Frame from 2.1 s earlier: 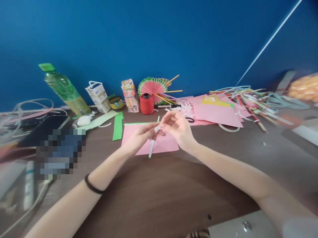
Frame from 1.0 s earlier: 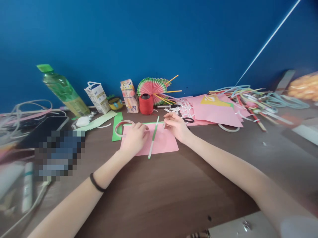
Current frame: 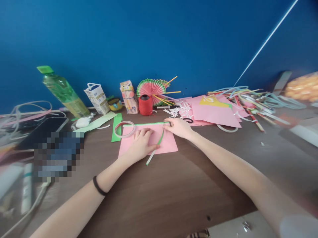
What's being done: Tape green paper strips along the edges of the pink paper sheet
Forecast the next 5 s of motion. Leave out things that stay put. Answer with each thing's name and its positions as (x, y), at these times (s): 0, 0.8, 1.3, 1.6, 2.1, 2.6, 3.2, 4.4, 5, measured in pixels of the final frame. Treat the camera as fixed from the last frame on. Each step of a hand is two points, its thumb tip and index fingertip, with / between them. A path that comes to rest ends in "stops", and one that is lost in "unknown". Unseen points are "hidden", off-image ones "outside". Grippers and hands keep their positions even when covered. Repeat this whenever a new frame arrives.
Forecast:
narrow green paper strip: (158, 144) (153, 138) (150, 139) (154, 140) stops
short white tape piece: (166, 124) (164, 123) (163, 123) (158, 127) (156, 129) (156, 130) (155, 131) (155, 133) (155, 133)
left hand: (158, 146)/(154, 133) (156, 140)/(158, 136) (152, 134)/(157, 130) (157, 139)/(160, 131) (157, 140)/(161, 130) (158, 142)/(163, 132) (156, 146)/(161, 131) (157, 144)/(162, 130) (157, 143)/(163, 130)
right hand: (164, 126)/(165, 122) (163, 130)/(162, 131) (164, 122)/(162, 113) (158, 133)/(156, 121) (157, 134)/(155, 123) (157, 135)/(155, 124) (157, 134)/(156, 123) (156, 135)/(155, 124) (156, 135)/(155, 125)

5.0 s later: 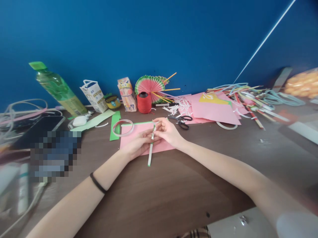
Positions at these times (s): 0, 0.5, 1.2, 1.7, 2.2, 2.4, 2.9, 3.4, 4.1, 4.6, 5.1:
right hand: (154, 133)/(153, 123) (154, 133)/(154, 123) (156, 131)/(153, 123) (156, 129)/(154, 123) (157, 129)/(155, 124) (157, 129)/(155, 124) (157, 129)/(155, 124) (156, 129)/(157, 123) (155, 130)/(152, 131) (156, 129)/(156, 133) (155, 130)/(156, 133)

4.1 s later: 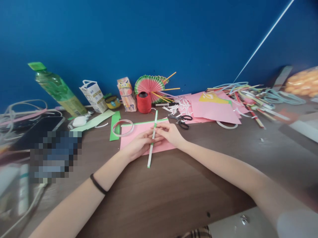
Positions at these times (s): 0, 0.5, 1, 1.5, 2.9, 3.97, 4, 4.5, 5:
narrow green paper strip: (153, 139) (154, 139) (154, 140) (155, 139) (154, 150) (151, 134) stops
short white tape piece: (154, 134) (155, 135) (155, 133) hidden (154, 145) hidden hidden hidden hidden
left hand: (158, 142)/(163, 127) (160, 143)/(165, 128) (158, 136)/(164, 131) (157, 136)/(163, 133) (157, 136)/(162, 133) (150, 136)/(152, 143) stops

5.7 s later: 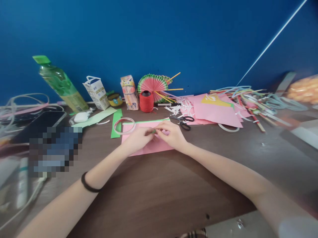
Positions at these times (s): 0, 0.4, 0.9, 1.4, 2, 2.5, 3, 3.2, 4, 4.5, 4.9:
narrow green paper strip: (153, 132) (153, 133) (138, 142) (135, 140) (153, 133) (154, 135) (155, 134) (155, 134) (155, 134) (157, 123) (157, 122)
white tape backing strip: hidden hidden hidden hidden hidden hidden hidden hidden hidden (129, 121) (110, 119)
left hand: (153, 135)/(158, 139) (155, 137)/(159, 141) (150, 136)/(156, 135) (147, 131)/(148, 135) (152, 134)/(150, 141) (147, 135)/(149, 138) (153, 134)/(152, 135) (153, 133)/(153, 135) (151, 133)/(153, 135) (124, 119)/(122, 122) (111, 114)/(109, 120)
right hand: (157, 130)/(154, 131) (158, 131)/(156, 133) (165, 121)/(163, 124) unknown

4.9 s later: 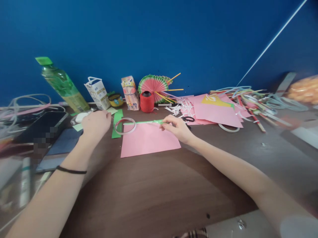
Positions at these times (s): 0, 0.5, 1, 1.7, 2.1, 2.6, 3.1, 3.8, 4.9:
narrow green paper strip: (158, 122) (158, 126) (154, 122) (158, 132) (160, 132) (157, 130) (157, 130) (158, 131) (158, 123)
white tape backing strip: (111, 119) hidden hidden hidden hidden (111, 133) stops
left hand: (112, 114)/(110, 120) (145, 131)/(154, 122) (141, 125)/(141, 128) (150, 128)/(150, 131) (152, 128)/(151, 132) (153, 129)/(153, 130) (155, 129)/(155, 133) (154, 130)/(154, 133) (111, 117)/(107, 121)
right hand: (162, 125)/(162, 130) (164, 129)/(159, 132) (166, 120)/(165, 122) (158, 130)/(156, 134) (159, 127)/(155, 134) (159, 130)/(157, 133) (159, 131)/(158, 135) (159, 130)/(157, 134) (161, 124)/(160, 128)

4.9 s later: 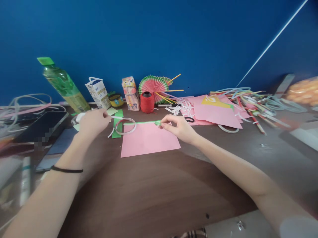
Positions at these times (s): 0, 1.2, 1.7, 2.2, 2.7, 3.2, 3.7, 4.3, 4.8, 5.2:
narrow green paper strip: (158, 124) (157, 131) (157, 131) (148, 137) (152, 136) (150, 137) stops
white tape backing strip: (117, 118) (111, 123) stops
left hand: (111, 117)/(108, 121) (154, 133)/(156, 129) (152, 132)/(156, 129) (149, 131)/(147, 143) (145, 139)/(142, 145) (135, 139)/(134, 141) (133, 142)/(132, 144) (128, 141)/(128, 143) (128, 142)/(126, 143) (129, 144)/(128, 144)
right hand: (161, 124)/(160, 128) (159, 133)/(158, 137) (158, 132)/(157, 137) (160, 134)/(157, 138) (160, 135)/(154, 135) (167, 141)/(166, 144) (167, 132)/(168, 138) (171, 136)/(171, 139) (169, 136)/(170, 139) (168, 136)/(169, 136)

